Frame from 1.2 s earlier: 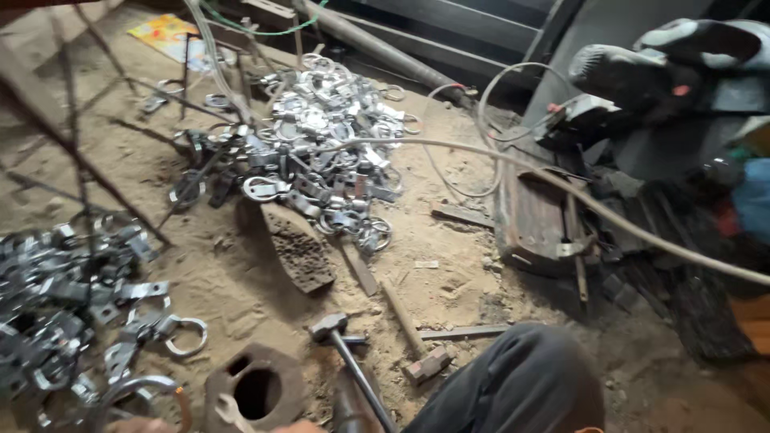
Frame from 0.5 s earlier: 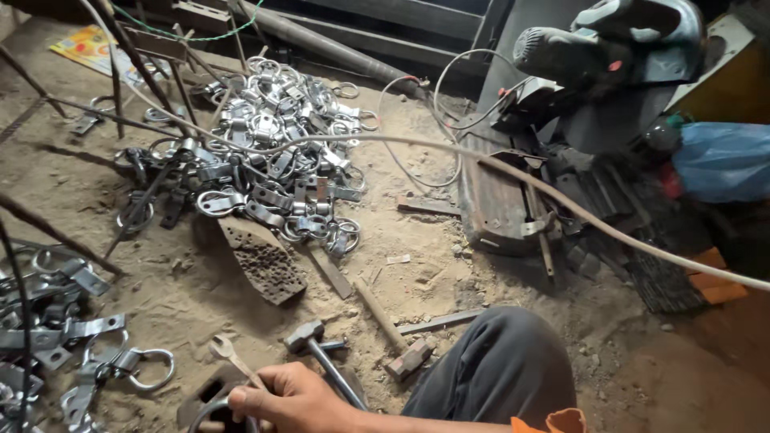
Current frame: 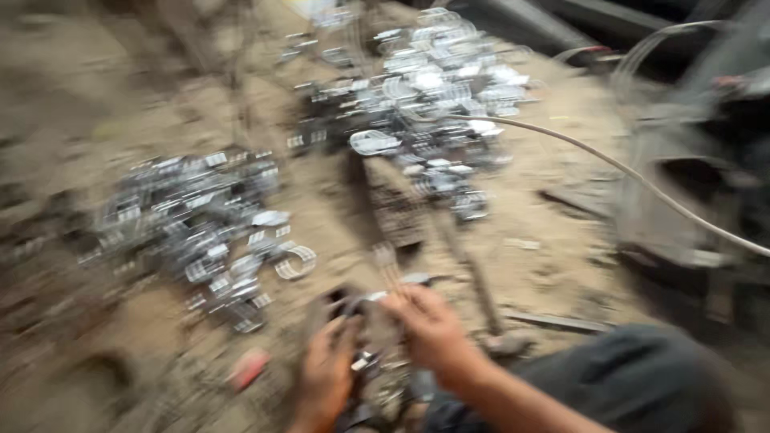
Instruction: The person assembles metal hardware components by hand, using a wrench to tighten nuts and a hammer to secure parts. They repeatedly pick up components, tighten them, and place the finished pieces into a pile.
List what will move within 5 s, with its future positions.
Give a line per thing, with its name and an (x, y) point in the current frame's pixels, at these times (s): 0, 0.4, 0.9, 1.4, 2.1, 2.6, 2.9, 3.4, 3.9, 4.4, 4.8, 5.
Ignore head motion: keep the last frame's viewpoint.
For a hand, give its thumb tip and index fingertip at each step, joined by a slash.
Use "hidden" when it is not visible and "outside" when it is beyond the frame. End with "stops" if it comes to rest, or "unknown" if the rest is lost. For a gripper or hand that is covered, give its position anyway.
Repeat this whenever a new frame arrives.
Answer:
small open-ended wrench: (392, 277) (405, 271) (376, 339) (370, 353) (362, 360) (376, 343) (377, 345) (366, 359) (361, 369) (375, 345) (368, 359) (366, 361)
steel ring with bolted bracket: (367, 327) (337, 326) (331, 334) (329, 340) (316, 332) (326, 337) (331, 340) (320, 335) (321, 341) (331, 341) stops
left hand: (350, 327)/(360, 324) (320, 304)/(335, 301) (309, 304)/(319, 286) (316, 313)/(325, 290) (308, 313)/(298, 317) (313, 314)/(311, 311) (319, 314)/(319, 313) (310, 316)/(305, 315) (298, 323)/(305, 323) (313, 320)/(316, 315) stops
right hand: (386, 313)/(382, 307) (406, 291)/(396, 311) (374, 352)/(394, 360) (368, 363)/(397, 370) (367, 368)/(380, 394) (377, 356)/(403, 354) (376, 360)/(406, 361) (367, 370)/(384, 389) (371, 384)/(385, 414) (377, 359)/(407, 359) (363, 369)/(377, 378) (369, 373)/(370, 382)

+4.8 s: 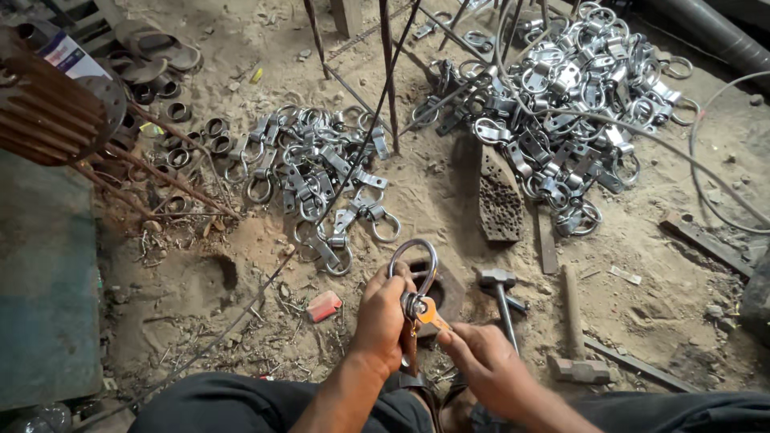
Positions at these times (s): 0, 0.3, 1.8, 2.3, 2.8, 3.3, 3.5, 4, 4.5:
small open-ended wrench: (446, 327) (442, 329) (493, 285) (457, 303) (455, 309) (456, 315) (457, 315) (452, 332) (453, 342)
steel ring with bolted bracket: (411, 301) (413, 301) (428, 298) (404, 282) (406, 289) (414, 300) (419, 305) (420, 319) (421, 324)
left hand: (404, 277)/(408, 276) (403, 279)/(408, 278) (421, 275)/(430, 280) (391, 258)/(402, 260) (391, 261)/(402, 263) (396, 261)/(414, 270) (411, 267)/(429, 262) (410, 263)/(422, 290) (404, 274)/(418, 292)
right hand: (441, 334)/(449, 348) (444, 340)/(440, 349) (479, 298)/(480, 285) (456, 315)/(461, 313) (455, 321)/(461, 314) (454, 329)/(460, 314) (458, 330)/(461, 310) (454, 344)/(463, 335) (449, 348)/(471, 361)

